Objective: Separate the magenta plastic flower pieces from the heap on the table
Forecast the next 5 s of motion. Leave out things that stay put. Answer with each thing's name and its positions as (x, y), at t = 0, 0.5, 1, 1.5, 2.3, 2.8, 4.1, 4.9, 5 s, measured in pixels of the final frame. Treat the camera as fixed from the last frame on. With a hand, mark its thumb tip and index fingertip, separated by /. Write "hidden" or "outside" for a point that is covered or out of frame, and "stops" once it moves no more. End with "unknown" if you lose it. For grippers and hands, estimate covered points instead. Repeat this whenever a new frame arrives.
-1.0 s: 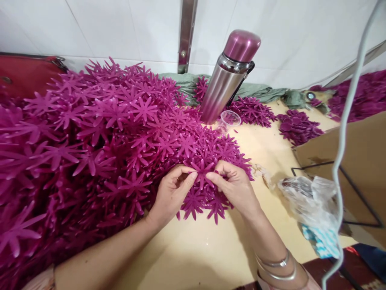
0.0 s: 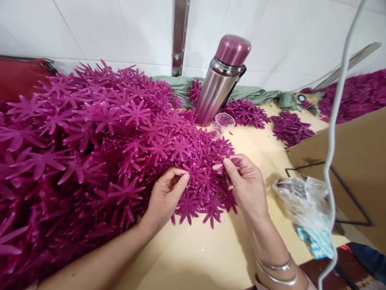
left hand: (188, 175)/(189, 179) (189, 177)/(191, 180) (188, 175)/(191, 176) (189, 177)/(192, 179) (188, 176)/(192, 179) (187, 175)/(189, 171) (188, 177)/(190, 178) (189, 175)/(191, 172) (188, 174)/(191, 168)
right hand: (224, 158)/(222, 163) (202, 176)/(203, 165) (217, 166)/(215, 172) (198, 181)/(207, 191) (205, 173)/(205, 175) (213, 167)/(214, 162) (196, 178)/(195, 174) (203, 175)/(202, 174) (212, 167)/(213, 168)

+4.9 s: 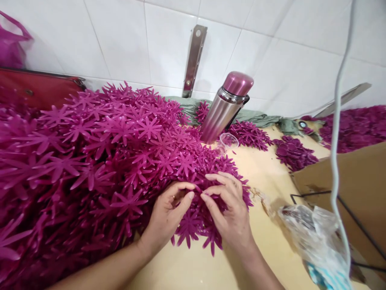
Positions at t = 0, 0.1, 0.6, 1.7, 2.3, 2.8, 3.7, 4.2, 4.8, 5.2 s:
stack of magenta plastic flowers: hidden hidden (210, 198) (175, 204) (175, 206) (174, 208) (177, 209) stops
left hand: (193, 192)/(195, 189) (192, 191)/(195, 185) (203, 214)/(206, 188) (171, 210)/(172, 192) (172, 212)/(170, 197) (172, 212)/(171, 197) (165, 209)/(172, 203) (174, 217)/(175, 199) (170, 212)/(170, 212) (170, 209)/(176, 202)
right hand: (207, 193)/(207, 193) (217, 186)/(217, 187) (222, 184)/(223, 178) (181, 208)/(180, 210) (184, 207)/(184, 202) (180, 211)/(178, 215) (202, 191)/(205, 183) (179, 214)/(188, 216) (200, 202)/(203, 189) (205, 194)/(206, 190)

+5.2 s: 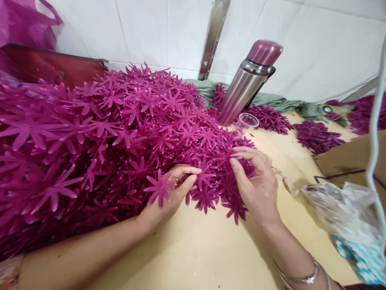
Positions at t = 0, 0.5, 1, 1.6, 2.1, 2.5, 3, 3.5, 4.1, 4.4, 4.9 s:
left hand: (195, 174)/(199, 171) (198, 178)/(194, 161) (201, 181)/(197, 165) (198, 178)/(195, 159) (196, 176)/(202, 175) (197, 179)/(198, 170) (199, 179)/(194, 160) (200, 180)/(195, 171) (202, 178)/(199, 173) (201, 179)/(199, 182) (196, 172)/(194, 181)
right hand: (230, 160)/(231, 157) (205, 176)/(204, 176) (205, 176)/(206, 180) (227, 160)/(228, 160) (230, 157)/(233, 152) (230, 158)/(230, 157) (206, 176)/(204, 169) (207, 176)/(201, 175) (207, 178)/(204, 182) (206, 180)/(206, 184) (219, 167)/(220, 170)

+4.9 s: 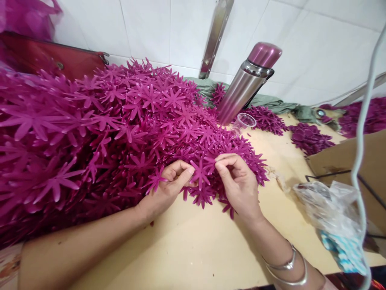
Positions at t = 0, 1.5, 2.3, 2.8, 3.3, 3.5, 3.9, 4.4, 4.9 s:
left hand: (195, 168)/(193, 176) (202, 174)/(197, 167) (201, 169)/(200, 165) (194, 166)/(191, 165) (197, 171)/(193, 161) (197, 173)/(193, 160) (198, 173)/(194, 163) (196, 171)/(192, 163) (196, 171)/(198, 170)
right hand: (218, 163)/(218, 166) (205, 172)/(203, 171) (205, 177)/(200, 184) (213, 171)/(218, 173) (220, 161)/(224, 154) (216, 164)/(220, 154) (204, 172)/(203, 175) (230, 155)/(229, 154) (227, 155)/(230, 154)

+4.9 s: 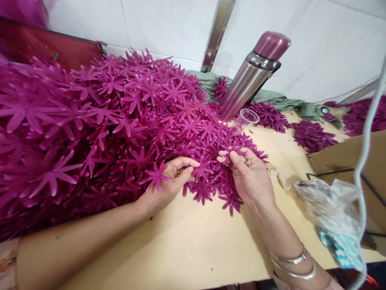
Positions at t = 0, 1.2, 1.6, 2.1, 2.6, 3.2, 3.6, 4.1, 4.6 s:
stack of magenta plastic flowers: (201, 168) (200, 168) (201, 167) (201, 167) (200, 167) (201, 169) (200, 164) (198, 160) (200, 163)
magenta plastic flower: hidden hidden hidden hidden hidden hidden (217, 160) (234, 150) (233, 154)
left hand: (196, 167)/(198, 166) (199, 171)/(195, 160) (196, 167)/(192, 158) (197, 168)/(193, 158) (201, 171)/(194, 159) (202, 169)/(202, 170) (199, 162)/(193, 166) (195, 159)/(193, 162) (196, 160)/(192, 155)
right hand: (229, 152)/(232, 150) (208, 166)/(208, 170) (247, 145)/(231, 147) (225, 158)/(228, 145) (205, 168)/(203, 171) (204, 172)/(205, 175) (220, 161)/(221, 162) (242, 146)/(235, 145) (229, 152)/(236, 157)

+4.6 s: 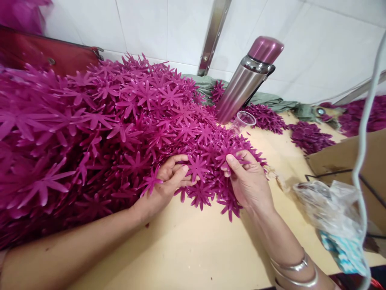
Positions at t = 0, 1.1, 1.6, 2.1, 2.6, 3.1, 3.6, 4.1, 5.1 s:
stack of magenta plastic flowers: (197, 168) (199, 172) (203, 171) (204, 177) (201, 182) stops
magenta plastic flower: hidden hidden hidden hidden (217, 163) (229, 158) (228, 160) (233, 159) (234, 156)
left hand: (192, 164)/(189, 159) (200, 175)/(195, 170) (198, 177)/(194, 166) (203, 183)/(200, 171) (196, 176)/(196, 167) (195, 174)/(195, 163) (196, 175)/(196, 165) stops
right hand: (226, 155)/(234, 160) (199, 175)/(208, 156) (208, 169)/(211, 164) (205, 172)/(207, 177) (219, 162)/(211, 170) (224, 155)/(223, 157) (225, 155)/(227, 175) (227, 156)/(228, 170) (227, 155)/(227, 149)

